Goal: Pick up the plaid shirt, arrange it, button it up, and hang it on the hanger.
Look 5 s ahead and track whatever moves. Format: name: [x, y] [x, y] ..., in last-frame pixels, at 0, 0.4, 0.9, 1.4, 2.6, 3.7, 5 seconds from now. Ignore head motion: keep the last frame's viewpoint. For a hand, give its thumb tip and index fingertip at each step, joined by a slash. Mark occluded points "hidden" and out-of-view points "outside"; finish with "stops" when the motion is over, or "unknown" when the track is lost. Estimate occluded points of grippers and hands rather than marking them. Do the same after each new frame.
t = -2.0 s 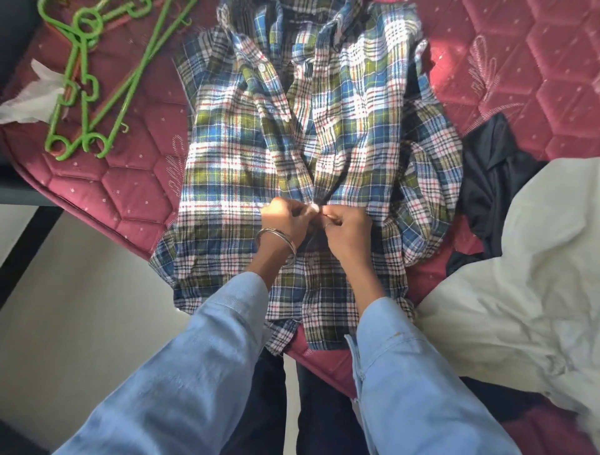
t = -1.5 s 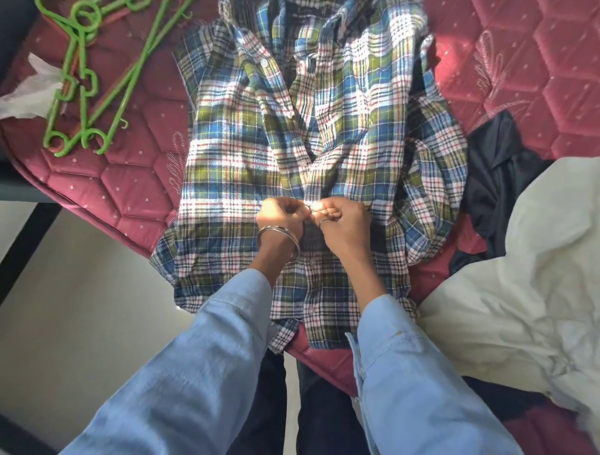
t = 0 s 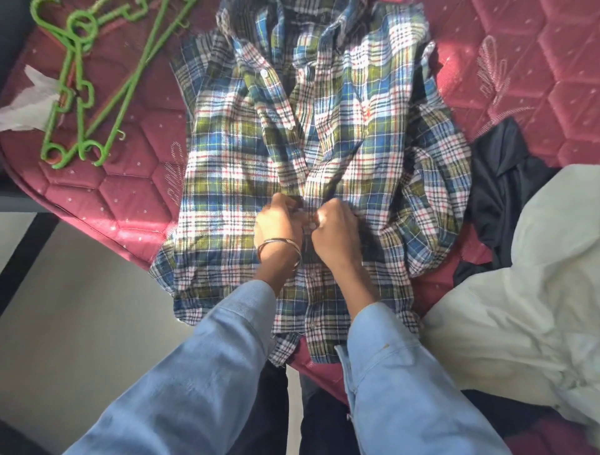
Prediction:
plaid shirt: [305, 183] [304, 176] [306, 177] [309, 177] [307, 176] [301, 184] [299, 225]
left hand: [299, 211]/[293, 206] [293, 168]/[295, 165] [299, 170]/[297, 172] [302, 171]/[300, 175] [295, 177]/[303, 180] [188, 181]/[193, 189] [212, 221]/[200, 194]
right hand: [326, 222]/[324, 211] [310, 182]/[329, 171] [327, 167]/[343, 162] [320, 171]/[324, 175] [313, 185]/[311, 184] [376, 191]/[369, 198] [410, 250]/[414, 220]

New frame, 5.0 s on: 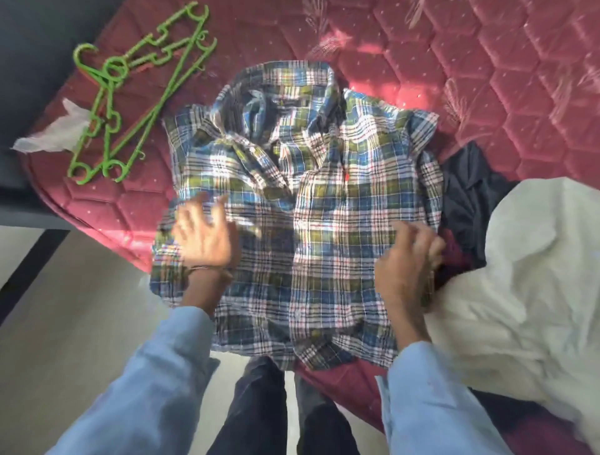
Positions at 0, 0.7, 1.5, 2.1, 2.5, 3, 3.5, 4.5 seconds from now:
plaid shirt: [298, 230] [289, 202] [296, 185] [295, 189] [291, 188] [291, 194] [292, 184] [288, 185]
left hand: [221, 228]/[211, 203] [276, 182]/[270, 186] [296, 175]/[296, 182] [294, 179]/[300, 182] [298, 173]/[295, 178] [291, 171]/[286, 159] [208, 104]/[211, 111] [228, 111]/[212, 110]
right hand: [396, 250]/[398, 224] [303, 187]/[313, 185] [311, 185]/[311, 183] [312, 183]/[311, 182] [309, 200]/[302, 191] [307, 193]/[307, 196] [329, 114]/[340, 115] [376, 121]/[385, 108]

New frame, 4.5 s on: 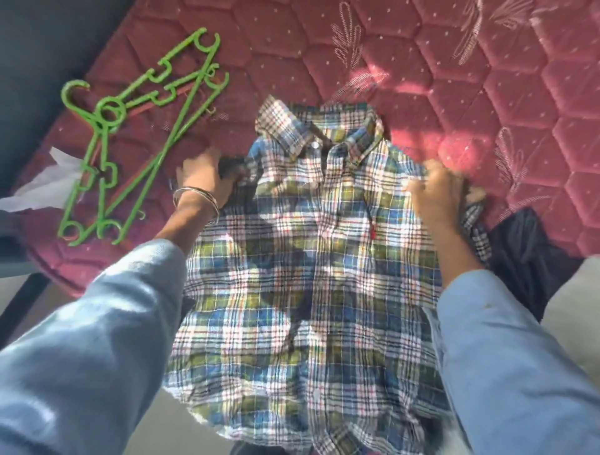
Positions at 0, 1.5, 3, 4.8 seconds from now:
plaid shirt: [314, 281] [317, 343] [194, 301] hidden
green plastic hanger: [137, 129] [137, 129] [177, 84] hidden
left hand: [241, 165]/[223, 161] [257, 340]/[248, 342] [108, 175]/[96, 170] unknown
right hand: [415, 180]/[427, 163] [312, 356]/[317, 368] [152, 61]/[161, 59] unknown

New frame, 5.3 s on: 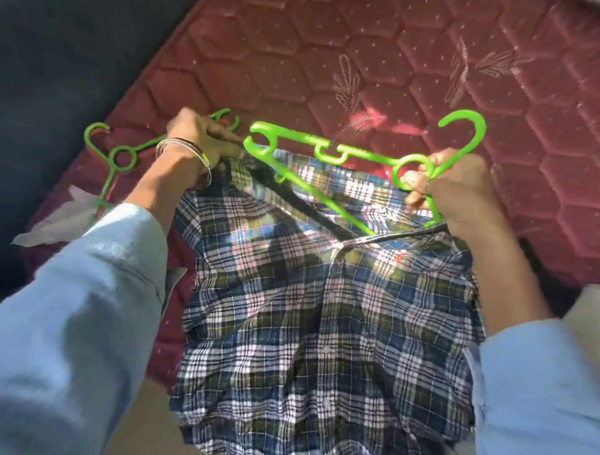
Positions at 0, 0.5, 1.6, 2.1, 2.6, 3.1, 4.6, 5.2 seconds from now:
plaid shirt: hidden [323, 299] [330, 301] [317, 328] [316, 346] [313, 323] [311, 320] [311, 319]
green plastic hanger: [375, 192] [344, 187] [338, 159] [335, 192] [324, 215] [320, 200] [320, 181] [320, 181]
right hand: [407, 179]/[420, 166] [355, 178]/[359, 168] [394, 297]/[404, 302] [384, 362]/[399, 369] [370, 231]/[361, 217] [343, 206]/[349, 181] [319, 266]/[320, 268] [314, 257]/[318, 260]

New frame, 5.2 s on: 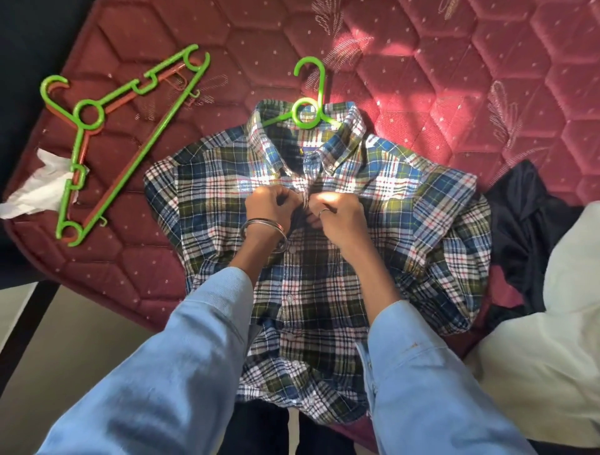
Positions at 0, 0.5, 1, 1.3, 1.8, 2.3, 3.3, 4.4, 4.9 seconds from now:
plaid shirt: [309, 263] [308, 263] [307, 262] [305, 263] [302, 261] [301, 259] [304, 260] [301, 261] [298, 252]
green plastic hanger: [306, 122] [306, 122] [306, 122] [306, 122] [306, 122] [306, 122] [306, 122] [306, 122] [313, 90]
left hand: [297, 194]/[295, 204] [296, 189]/[294, 199] [289, 188]/[277, 181] [289, 169]/[288, 161] [303, 129]/[301, 144] [310, 136]/[295, 146] [307, 151]/[306, 147] [235, 161]/[201, 129] [185, 150]/[168, 142]
right hand: [306, 200]/[312, 204] [302, 203]/[304, 204] [311, 202]/[312, 205] [326, 165]/[325, 138] [328, 155]/[318, 147] [324, 156]/[322, 147] [328, 146]/[319, 148] unknown

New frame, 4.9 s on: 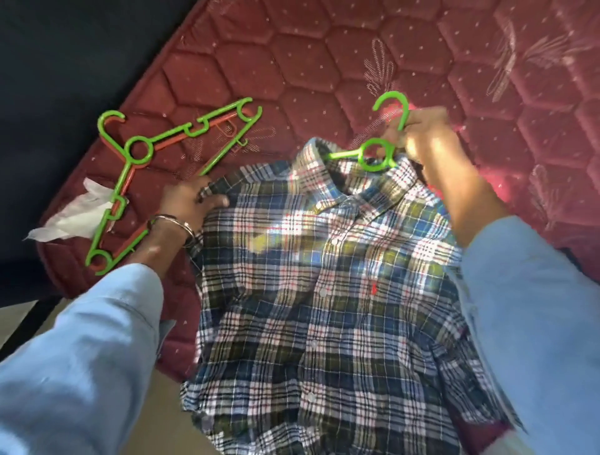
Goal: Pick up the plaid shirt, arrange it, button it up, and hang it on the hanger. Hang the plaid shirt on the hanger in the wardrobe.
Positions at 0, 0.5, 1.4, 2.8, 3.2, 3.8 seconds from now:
plaid shirt: [323, 310] [340, 332] hidden hidden hidden hidden
green plastic hanger: [371, 165] [408, 132] hidden hidden hidden hidden
left hand: [227, 196]/[211, 185] [306, 156]/[296, 133] unknown

